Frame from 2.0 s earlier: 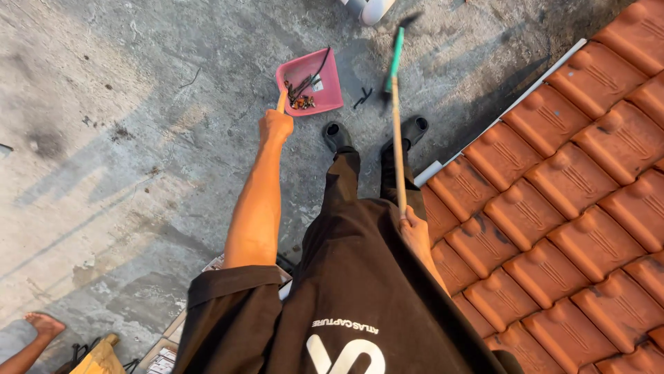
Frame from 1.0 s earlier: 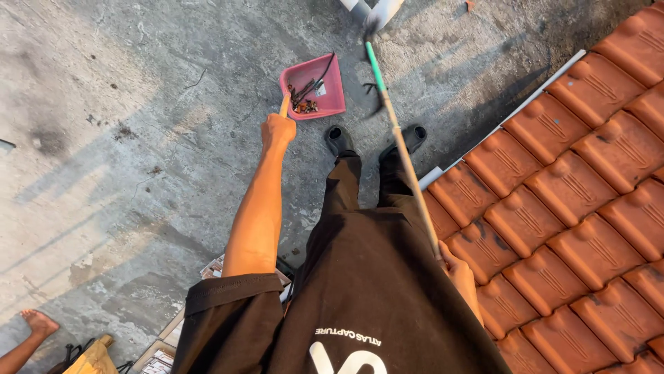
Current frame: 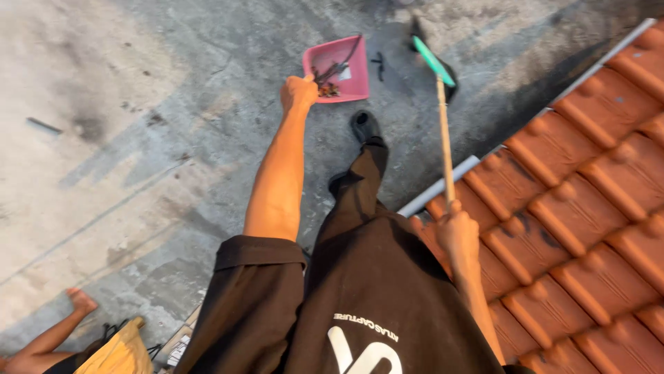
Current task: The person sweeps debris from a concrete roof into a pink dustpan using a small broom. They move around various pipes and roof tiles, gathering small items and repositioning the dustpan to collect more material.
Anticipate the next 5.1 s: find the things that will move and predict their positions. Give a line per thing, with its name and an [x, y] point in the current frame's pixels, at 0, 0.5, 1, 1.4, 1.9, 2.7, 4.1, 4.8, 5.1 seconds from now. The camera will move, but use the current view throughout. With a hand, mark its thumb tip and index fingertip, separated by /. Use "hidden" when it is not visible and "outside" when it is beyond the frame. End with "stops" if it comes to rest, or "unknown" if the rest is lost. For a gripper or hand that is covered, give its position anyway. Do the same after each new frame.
pink dustpan with yellow handle: [334, 72] [316, 68] [303, 53] [300, 47] [299, 46] [364, 68] [365, 80] [334, 98] [328, 95]
green broom with wooden handle: [443, 114] [432, 118] [352, 107] [399, 110] [386, 119] [521, 62] [419, 115] [449, 114] [434, 117]
small black cord scrap: [379, 65] [379, 65] [379, 65] [379, 65] [325, 56] [361, 70] [355, 71] [348, 75] [339, 78]
left hand: [312, 79]/[305, 89] [297, 85]/[295, 74] [295, 77]/[276, 55] [297, 80]/[286, 78] [288, 81]/[276, 70] [329, 109]/[330, 123] [359, 116]/[354, 121] [343, 119]/[335, 123] [333, 113]/[310, 110]
right hand: [447, 212]/[451, 210] [427, 201]/[421, 201] [364, 220]/[372, 208] [362, 216]/[374, 205] [358, 243]/[373, 230] [478, 179]/[476, 175] [451, 205]/[445, 203] [463, 205]/[465, 204] [453, 228]/[462, 211]

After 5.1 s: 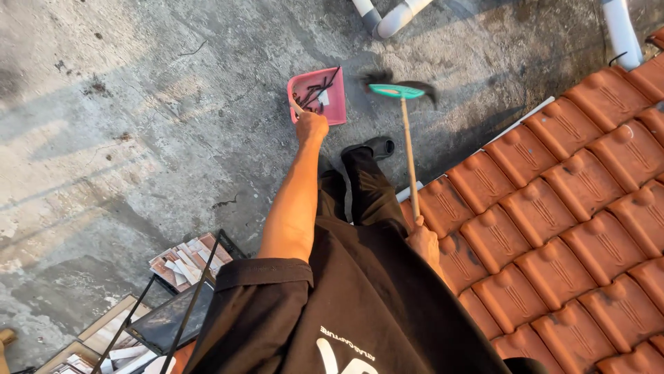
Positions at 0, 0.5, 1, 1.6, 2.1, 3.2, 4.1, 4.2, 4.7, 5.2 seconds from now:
pink dustpan with yellow handle: [315, 98] [318, 94] [314, 99] [294, 107] [218, 10] outside outside outside outside outside
green broom with wooden handle: [408, 135] [421, 141] [388, 147] [376, 123] outside outside outside outside outside outside
left hand: [318, 115]/[295, 109] [323, 117]/[314, 119] [318, 120]/[308, 122] [258, 175]/[261, 179] [196, 113]/[197, 119] outside outside outside outside outside
right hand: [413, 233]/[422, 220] [433, 284]/[434, 273] [446, 305]/[448, 292] [426, 251]/[429, 235] [376, 113]/[381, 100] outside outside outside outside outside

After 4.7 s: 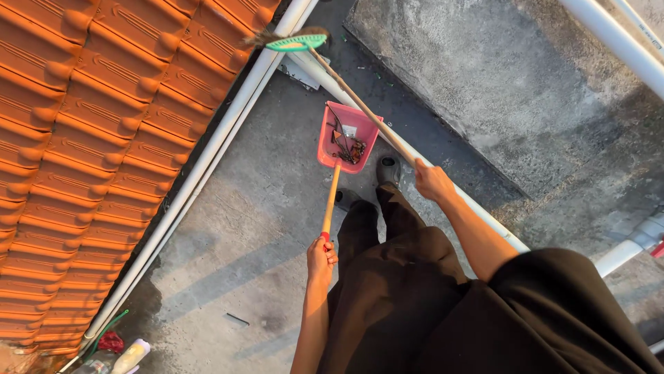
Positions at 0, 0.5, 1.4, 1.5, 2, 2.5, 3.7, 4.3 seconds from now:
pink dustpan with yellow handle: [348, 140] [344, 151] [349, 146] [353, 147] [346, 152] [352, 145] [301, 137] [291, 135]
green broom with wooden handle: [344, 86] [410, 136] [405, 138] [412, 145] [365, 100] [410, 141] [328, 112] [378, 163]
left hand: [323, 237]/[326, 240] [315, 239]/[319, 240] [314, 234]/[317, 235] [310, 234]/[315, 237] [307, 238]/[312, 239] [305, 229]/[309, 232] [251, 192]/[252, 196] [243, 191]/[244, 194]
right hand: [416, 171]/[417, 167] [475, 224]/[475, 219] [460, 220]/[461, 217] [471, 233]/[469, 222] [415, 176]/[414, 172] [470, 243]/[469, 230] [369, 205]/[372, 197] [404, 251]/[406, 246]

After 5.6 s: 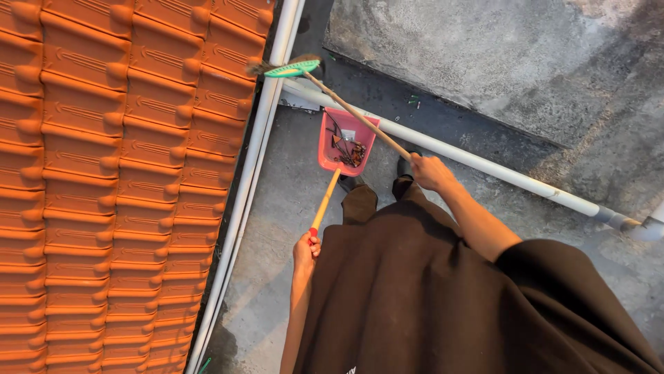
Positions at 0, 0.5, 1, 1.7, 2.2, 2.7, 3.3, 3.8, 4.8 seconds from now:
pink dustpan with yellow handle: [347, 143] [325, 143] [291, 131] [270, 117] [275, 143] [288, 145] [312, 135] [302, 146] [255, 137]
green broom with wooden handle: [339, 101] [354, 121] [302, 95] [308, 108] [326, 118] [315, 103] [322, 69] [313, 83] [302, 100]
left hand: [308, 231]/[314, 232] [295, 220]/[299, 221] [256, 201]/[259, 204] [235, 195]/[238, 196] [244, 209]/[247, 211] [267, 217]/[271, 218] [313, 220]/[316, 221] [311, 225]/[313, 227] [258, 209]/[262, 212]
right hand: [412, 164]/[413, 162] [404, 192]/[405, 190] [357, 172]/[360, 167] [366, 179]/[369, 174] [383, 207]/[385, 206] [368, 171]/[369, 173] [391, 145]/[398, 148] [374, 135]/[381, 135] [365, 162]/[373, 160]

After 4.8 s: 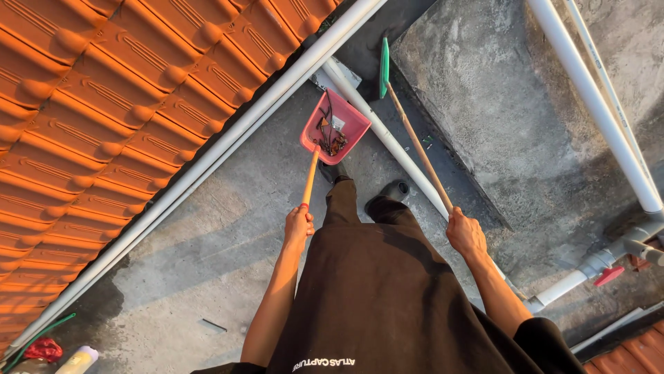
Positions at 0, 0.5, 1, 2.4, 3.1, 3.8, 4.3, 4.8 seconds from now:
pink dustpan with yellow handle: [334, 129] [334, 126] [335, 156] [395, 237] [353, 229] [341, 176] [334, 153] [315, 144]
green broom with wooden handle: [407, 123] [414, 151] [434, 168] [481, 264] [444, 251] [430, 210] [403, 182] [380, 168]
left hand: [305, 205]/[306, 210] [295, 203]/[295, 207] [300, 219]/[302, 223] [352, 293]/[354, 296] [316, 292]/[319, 294] [286, 241]/[288, 245] [263, 203]/[265, 207] [265, 189]/[265, 197]
right hand: [450, 215]/[454, 213] [462, 238]/[464, 234] [480, 259]/[481, 253] [482, 342]/[485, 339] [457, 313]/[453, 309] [438, 280]/[434, 278] [411, 258]/[405, 260] [390, 246]/[388, 241]

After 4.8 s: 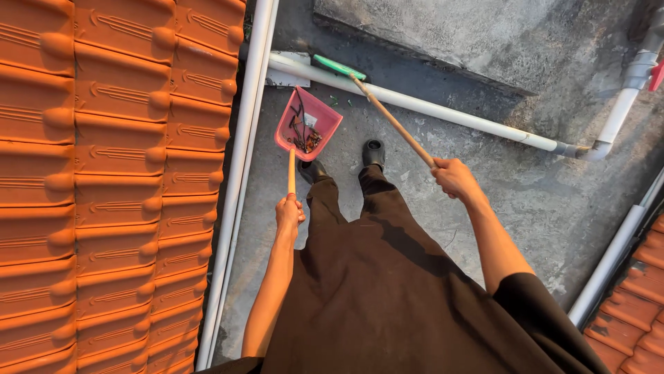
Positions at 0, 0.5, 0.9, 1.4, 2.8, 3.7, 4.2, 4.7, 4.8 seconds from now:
pink dustpan with yellow handle: [307, 126] [313, 127] [320, 133] [304, 159] [332, 216] [354, 194] [365, 195] [374, 195] [376, 192]
green broom with wooden handle: [378, 105] [378, 104] [380, 111] [371, 155] [378, 174] [417, 184] [399, 163] [432, 193] [432, 196]
left hand: [291, 193]/[295, 200] [289, 191]/[292, 198] [287, 196]/[289, 205] [276, 252]/[279, 253] [326, 299]/[331, 301] [320, 284]/[325, 286] [322, 281]/[327, 284] [326, 273]/[330, 276] [328, 271]/[332, 274]
right hand: [432, 168]/[427, 165] [427, 167]/[422, 167] [412, 175]/[409, 176] [445, 248]/[440, 229] [454, 223]/[446, 211] [464, 258]/[460, 238] [435, 233]/[432, 215] [460, 281]/[460, 266] [461, 287]/[462, 272]

